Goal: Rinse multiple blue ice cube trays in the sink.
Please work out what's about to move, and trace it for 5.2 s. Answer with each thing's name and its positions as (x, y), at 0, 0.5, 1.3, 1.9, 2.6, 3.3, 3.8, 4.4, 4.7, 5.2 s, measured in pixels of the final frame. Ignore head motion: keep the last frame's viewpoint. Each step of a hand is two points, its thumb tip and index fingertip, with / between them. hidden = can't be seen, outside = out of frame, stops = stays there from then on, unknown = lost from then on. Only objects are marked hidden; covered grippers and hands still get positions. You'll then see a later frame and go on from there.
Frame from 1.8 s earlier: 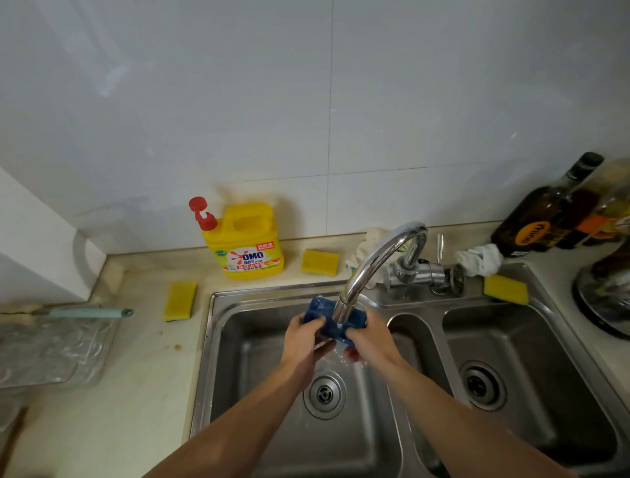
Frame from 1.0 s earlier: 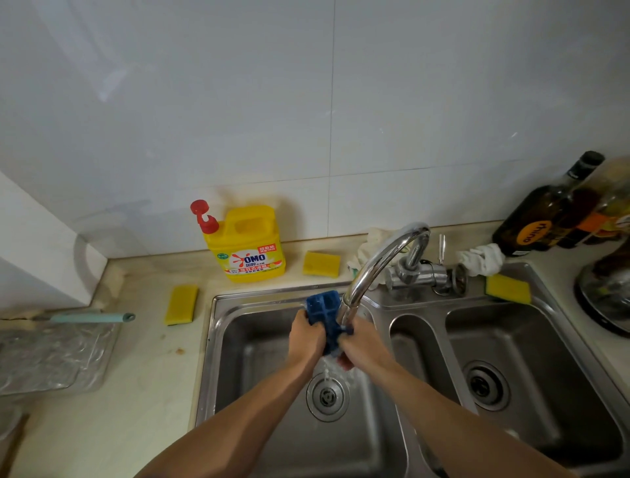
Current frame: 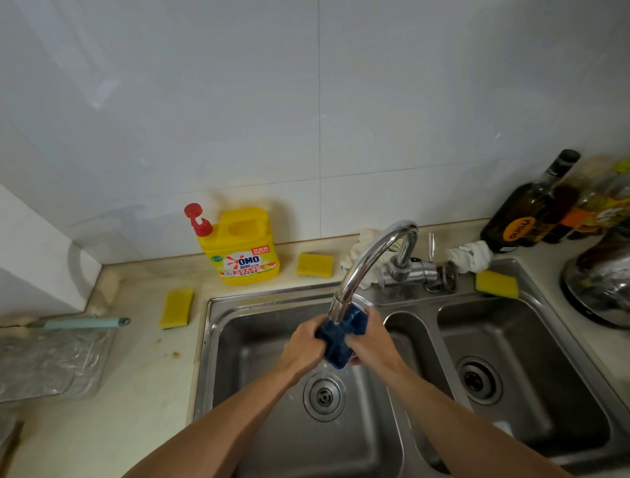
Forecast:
blue ice cube tray: (342, 335) (328, 330) (330, 334) (340, 337) (331, 341) (326, 332) (352, 337) (342, 338) (340, 334) (339, 328)
left hand: (335, 335)/(345, 325) (310, 319)/(316, 317) (310, 327)/(317, 309) (330, 333)/(330, 303) (331, 321)/(335, 325) (281, 307)/(310, 319) (301, 311)/(333, 328) (295, 308)/(322, 325) (301, 308)/(322, 326) (300, 303)/(328, 316)
right hand: (340, 332)/(344, 321) (344, 326)/(350, 324) (349, 338)/(342, 336) (341, 336)/(339, 340) (341, 313)/(337, 314) (356, 309)/(342, 325) (374, 311)/(360, 327) (369, 313)/(352, 329) (368, 312)/(353, 328) (372, 305)/(352, 317)

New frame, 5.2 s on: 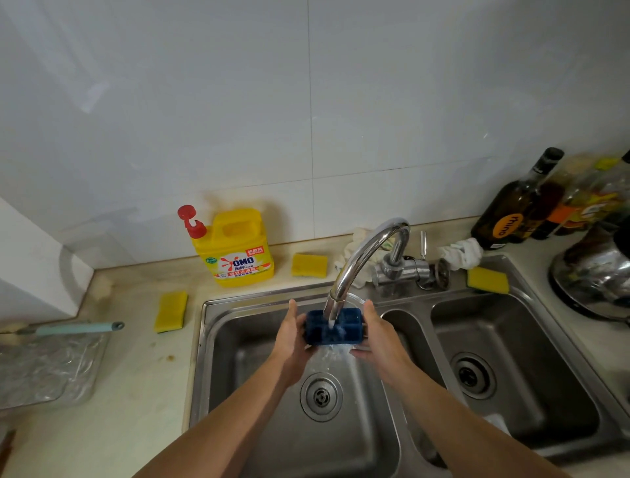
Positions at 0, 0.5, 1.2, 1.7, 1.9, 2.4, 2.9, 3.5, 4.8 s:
blue ice cube tray: (334, 326) (346, 327) (324, 327) (353, 328) (351, 340) (331, 356) (458, 327) (604, 376) (619, 355)
left hand: (295, 303)/(323, 316) (299, 310)/(336, 321) (284, 306)/(306, 313) (328, 315)/(344, 325) (326, 327)/(338, 329) (302, 336)/(304, 325) (377, 368)/(382, 380) (498, 381)/(504, 394) (593, 340)/(601, 331)
right hand: (366, 302)/(347, 315) (378, 295)/(357, 314) (357, 302)/(334, 315) (376, 305)/(375, 314) (379, 322)/(367, 335) (342, 346)/(336, 356) (466, 344)/(478, 325) (620, 396)/(625, 374) outside

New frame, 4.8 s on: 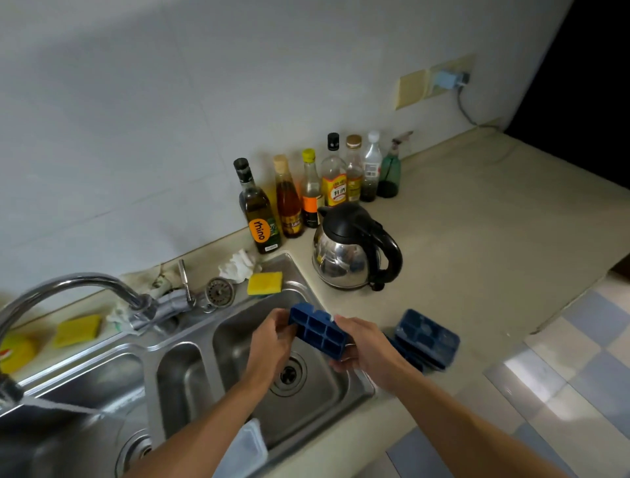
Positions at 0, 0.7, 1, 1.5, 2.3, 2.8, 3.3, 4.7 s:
blue ice cube tray: (319, 330) (371, 359) (370, 358) (376, 357) (408, 346) stops
blue ice cube tray: (426, 339) (423, 336) (418, 336) (408, 315) (69, 421) (56, 419) (78, 414) (71, 408)
translucent plastic tray lid: (428, 335) (428, 333) (424, 333) (416, 312) (33, 429) (11, 424) (15, 417) outside
left hand: (298, 324)/(297, 316) (361, 344)/(362, 351) (366, 342)/(353, 336) (395, 361)/(367, 324) (38, 411)/(95, 407) (30, 392)/(81, 401) (51, 392)/(83, 403) (36, 394)/(76, 392)
right hand: (333, 318)/(329, 330) (435, 353)/(435, 322) (433, 363)/(429, 319) (415, 339)/(416, 304) (33, 454)/(58, 441) (31, 426)/(45, 422) (57, 403)/(72, 387) (250, 477)/(235, 427)

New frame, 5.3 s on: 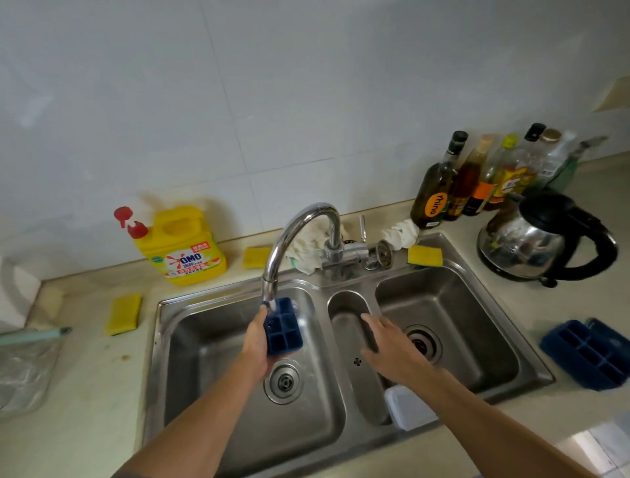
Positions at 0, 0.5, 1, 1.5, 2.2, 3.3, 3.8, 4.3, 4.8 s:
blue ice cube tray: (282, 326) (278, 321) (272, 317) (262, 310) (275, 316) (268, 322) (264, 320) (282, 322) (279, 312)
left hand: (268, 308)/(281, 316) (264, 306)/(280, 310) (257, 310)/(262, 305) (248, 304)/(248, 300) (270, 315)/(275, 309) (262, 310)/(269, 306) (245, 320)/(252, 312) (264, 321)/(272, 317) (265, 320)/(274, 315)
right hand: (362, 348)/(363, 311) (295, 326)/(290, 316) (283, 324)/(280, 324) (280, 316)/(274, 322) (279, 317)/(280, 309) (282, 310)/(280, 311) (273, 311)/(276, 305) (293, 310)/(291, 313) (294, 305)/(291, 305)

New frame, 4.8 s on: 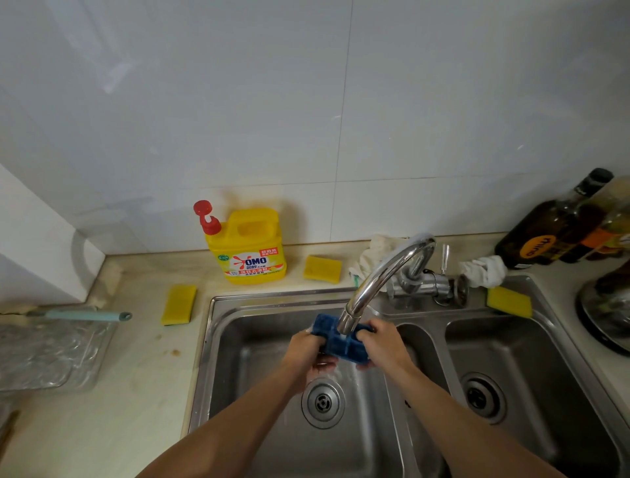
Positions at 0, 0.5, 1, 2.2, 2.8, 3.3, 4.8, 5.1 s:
blue ice cube tray: (341, 339) (342, 355) (345, 348) (337, 342) (340, 345) (331, 342) (360, 348) (346, 337)
left hand: (325, 344)/(334, 340) (324, 344)/(333, 339) (333, 338)/(337, 332) (321, 342)/(328, 336) (327, 329)/(328, 333) (316, 348)/(320, 334) (317, 318)/(340, 334) (305, 314)/(328, 327)
right hand: (360, 335)/(356, 333) (346, 349)/(348, 357) (351, 341)/(355, 351) (355, 347)/(349, 332) (352, 333)/(351, 336) (348, 351)/(347, 334) (386, 328)/(368, 338) (380, 318)/(361, 326)

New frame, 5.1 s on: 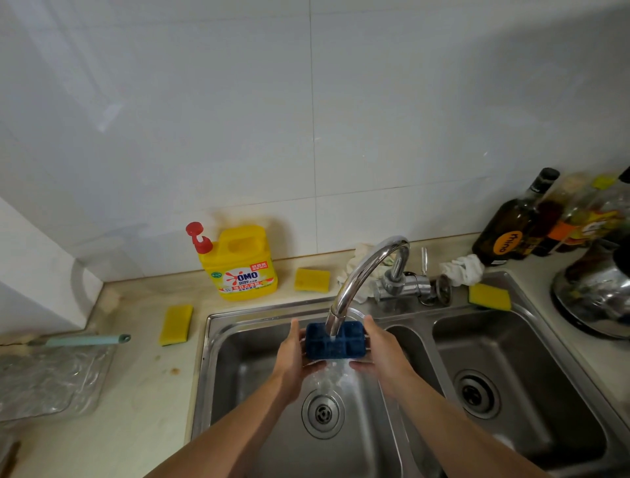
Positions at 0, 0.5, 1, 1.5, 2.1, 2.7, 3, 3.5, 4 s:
blue ice cube tray: (336, 340) (331, 343) (338, 343) (328, 339) (333, 343) (323, 341) (320, 337) (361, 349) (340, 390)
left hand: (296, 321)/(319, 333) (299, 327)/(323, 337) (298, 322)/(321, 333) (306, 328)/(315, 324) (293, 323)/(323, 335) (294, 321)/(307, 330) (292, 320)/(307, 326) (335, 339)/(352, 343) (318, 369)/(323, 363)
right hand: (365, 318)/(349, 328) (362, 310)/(344, 323) (366, 323)/(352, 334) (355, 316)/(340, 329) (363, 318)/(347, 330) (351, 324)/(337, 335) (354, 318)/(336, 331) (389, 330)/(377, 345) (344, 381)/(346, 392)

